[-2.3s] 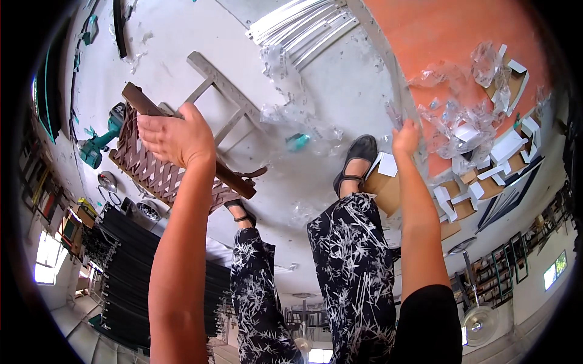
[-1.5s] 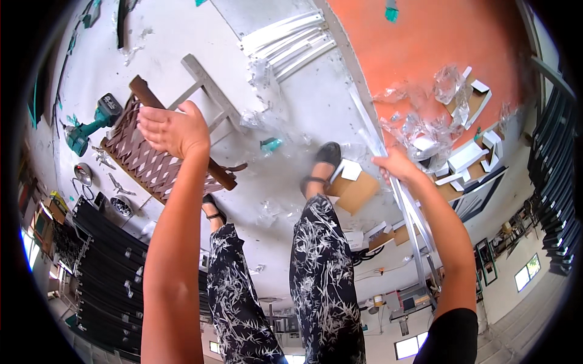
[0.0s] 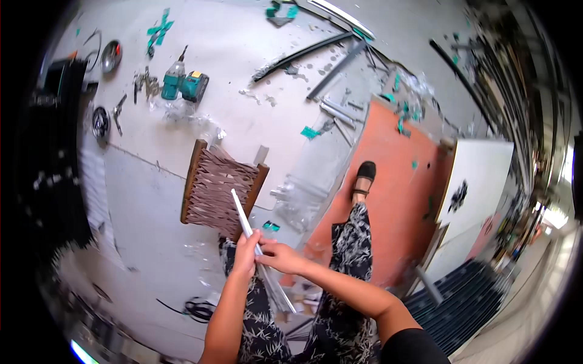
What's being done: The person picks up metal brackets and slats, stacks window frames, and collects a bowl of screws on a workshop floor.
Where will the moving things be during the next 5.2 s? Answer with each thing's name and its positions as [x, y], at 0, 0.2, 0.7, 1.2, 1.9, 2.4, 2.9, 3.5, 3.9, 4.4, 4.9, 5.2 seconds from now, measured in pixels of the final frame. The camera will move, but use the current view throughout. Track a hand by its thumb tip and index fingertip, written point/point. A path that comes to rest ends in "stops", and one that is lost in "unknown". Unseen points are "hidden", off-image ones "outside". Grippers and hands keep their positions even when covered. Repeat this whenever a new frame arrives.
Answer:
long silver metal bars: [261, 255] [293, 261] [324, 259] [314, 258] [318, 248] [321, 243] [319, 242] [310, 240] [311, 218] [312, 219] [306, 215] [308, 219]
bunch of silver metal slats: [305, 196] [305, 196] [305, 196] [305, 196] [305, 196] [305, 196] [305, 196] [305, 196] [305, 196] [305, 196] [295, 206] [297, 208]
bunch of short metal brackets: [339, 112] [339, 112] [339, 112] [339, 112] [337, 108] [335, 108] [323, 97] [314, 151] [299, 182] [299, 197] [295, 198] [302, 200]
short shiny metal bracket: hidden hidden [329, 87] [329, 87] [329, 87] [329, 87] [337, 85] [313, 148] hidden hidden hidden hidden
crumpled clear plastic wrap: [296, 211] [296, 211] [296, 190] [293, 204] [288, 224] stops
left hand: [253, 233]/[255, 234] [288, 247]/[288, 251] [322, 248]/[323, 252] [309, 242]/[311, 248] [314, 235]/[317, 239] [317, 230]/[320, 232] [317, 230]/[319, 232] [310, 227]/[313, 227] [300, 211]/[299, 212] [296, 207]/[304, 207] stops
right hand: [256, 254]/[259, 248] [326, 203]/[327, 199] [301, 200]/[310, 193] [337, 197]/[334, 192] [347, 123]/[351, 115] [344, 117]/[346, 112] [330, 90]/[330, 88] [325, 158]/[327, 152] [310, 187]/[313, 182] [301, 202]/[305, 197] stops

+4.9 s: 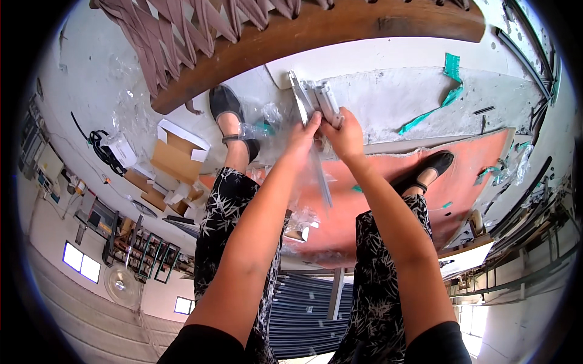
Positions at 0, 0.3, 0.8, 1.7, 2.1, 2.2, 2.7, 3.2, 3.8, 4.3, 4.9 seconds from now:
wooden stool with woven seat: [232, 23] [232, 23] [232, 23] [232, 23] [232, 23] [232, 23] [232, 23] [232, 23] outside outside hidden
long silver metal bars: [311, 138] [309, 147] [293, 184] [295, 314] outside outside [221, 361] [172, 344] [168, 334] [151, 346] hidden
bunch of silver metal slats: [312, 114] [312, 120] [308, 164] [336, 298] [312, 355] [309, 357] [231, 346] [176, 334] [163, 323] [146, 337] hidden
bunch of short metal brackets: [330, 106] [334, 118] [330, 160] outside outside hidden [370, 300] [322, 74] [281, 84] [463, 201] hidden
left hand: [316, 113]/[317, 122] [318, 117]/[315, 119] [314, 166]/[313, 160] [336, 349]/[352, 281] outside outside outside/[248, 363] [158, 345]/[191, 339] [149, 326]/[175, 316] [125, 332]/[140, 324] unknown
right hand: [323, 124]/[332, 122] [322, 124]/[330, 120] [314, 177]/[321, 167] [346, 353]/[352, 330] outside outside [398, 208]/[398, 220] [366, 37]/[350, 45] [327, 17]/[318, 31] [482, 44]/[454, 54] unknown

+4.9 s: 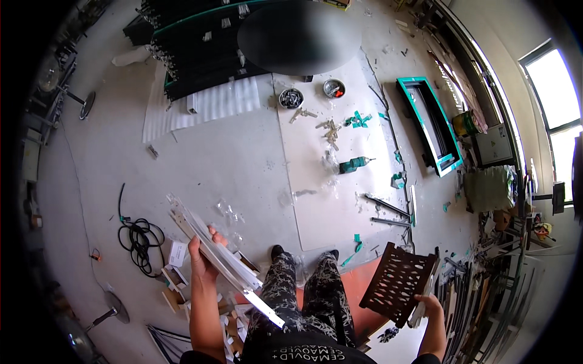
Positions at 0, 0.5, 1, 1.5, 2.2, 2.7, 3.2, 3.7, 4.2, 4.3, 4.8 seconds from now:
wooden stool with woven seat: [399, 283] [396, 260] [421, 131] [420, 86] [423, 43] [391, 5] outside outside outside outside [315, 2]
long silver metal bars: [223, 268] [301, 133] [340, 31] outside outside outside outside outside outside outside outside
bunch of silver metal slats: [217, 250] [300, 111] [339, 22] outside outside outside outside outside outside outside outside
bunch of short metal brackets: [422, 302] [407, 279] [441, 155] [438, 108] [443, 53] [406, 9] outside outside outside outside outside
left hand: [197, 236]/[212, 232] [275, 86]/[288, 95] [332, 8]/[339, 19] outside outside outside outside outside outside outside outside
right hand: [415, 297]/[414, 291] [409, 287]/[404, 288] [435, 177]/[434, 168] [431, 111]/[429, 114] [436, 53]/[436, 56] [402, 10]/[402, 12] outside outside outside outside outside

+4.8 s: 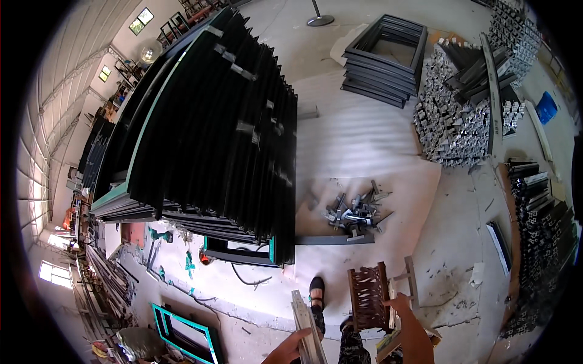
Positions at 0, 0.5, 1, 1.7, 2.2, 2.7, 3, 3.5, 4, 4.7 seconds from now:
wooden stool with woven seat: [370, 297] [391, 312] [360, 299] [387, 273] stops
long silver metal bars: [302, 332] [322, 334] [317, 336] [338, 312] [347, 307] [330, 295] [326, 288] [327, 280] [322, 273] [324, 275]
bunch of silver metal slats: [310, 332] [327, 330] [317, 330] [339, 310] [348, 305] [334, 289] [329, 279] [337, 268] stops
bunch of short metal brackets: [393, 305] [410, 318] [390, 295] [405, 297] [389, 297] [365, 292] [349, 280] [352, 280] stops
left hand: [310, 329]/[319, 331] [323, 326]/[330, 329] [312, 329]/[321, 330] [336, 313]/[340, 314] [345, 305]/[347, 308] [335, 288]/[334, 291] [331, 278]/[328, 279] [334, 270]/[326, 272] [322, 270]/[322, 271] [327, 272]/[318, 273]
right hand: [383, 305]/[400, 295] [401, 322]/[415, 315] [382, 304]/[393, 294] [399, 297]/[402, 296] [381, 298]/[385, 297] [356, 301]/[361, 300] [341, 291]/[346, 293] [346, 292]/[349, 294] [345, 296]/[349, 296] [351, 303]/[356, 301]

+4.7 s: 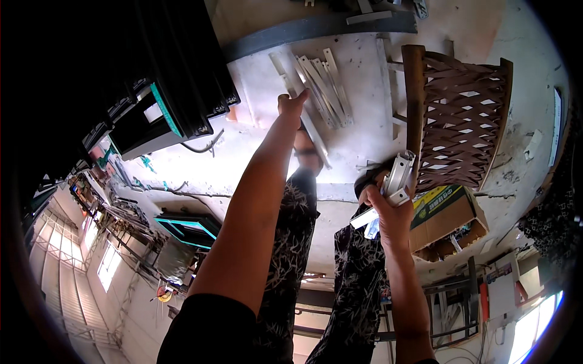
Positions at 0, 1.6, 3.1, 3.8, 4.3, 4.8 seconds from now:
bunch of short metal brackets: [390, 191] [453, 128] stops
steel bowl of small metal fittings: hidden hidden [113, 94] [113, 94] [113, 94] [106, 133]
left hand: [308, 94]/[294, 99] [312, 296]/[294, 278] [178, 266]/[186, 259] [115, 214]/[113, 205] stops
right hand: [373, 191]/[382, 183] [354, 292]/[360, 272] [154, 211]/[157, 210] [111, 161]/[114, 161] [148, 94]/[150, 95] [141, 134]/[143, 129]

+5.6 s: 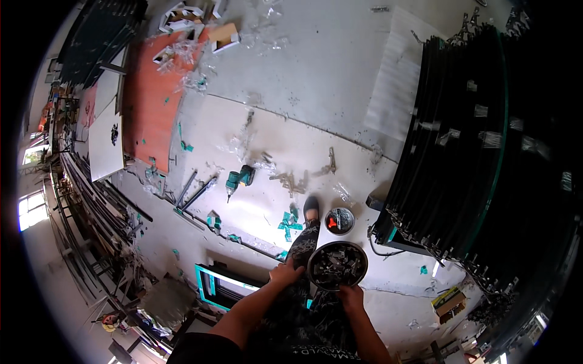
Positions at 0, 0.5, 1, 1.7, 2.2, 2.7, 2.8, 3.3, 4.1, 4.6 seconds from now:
steel bowl of small metal fittings: [337, 266] [354, 324] outside [465, 360] [480, 350] [486, 343] [488, 340] [497, 322] [499, 324] hidden
small flat metal fitting: hidden hidden hidden hidden [480, 350] [510, 331] [517, 322] [528, 297] [533, 294] [532, 292]
left hand: [303, 269]/[289, 262] [310, 284]/[304, 273] [399, 360]/[393, 353] [466, 337]/[459, 333] [478, 333]/[473, 329] [479, 334]/[475, 327] [482, 332]/[478, 323] [492, 313]/[486, 305] [492, 317]/[488, 308] unknown
right hand: [341, 286]/[342, 279] [344, 317]/[344, 313] outside/[374, 363] [451, 360]/[456, 357] [477, 350]/[480, 347] [508, 332]/[512, 325] [514, 324]/[516, 319] [526, 300]/[527, 295] [527, 298]/[531, 294] [528, 298]/[532, 291]

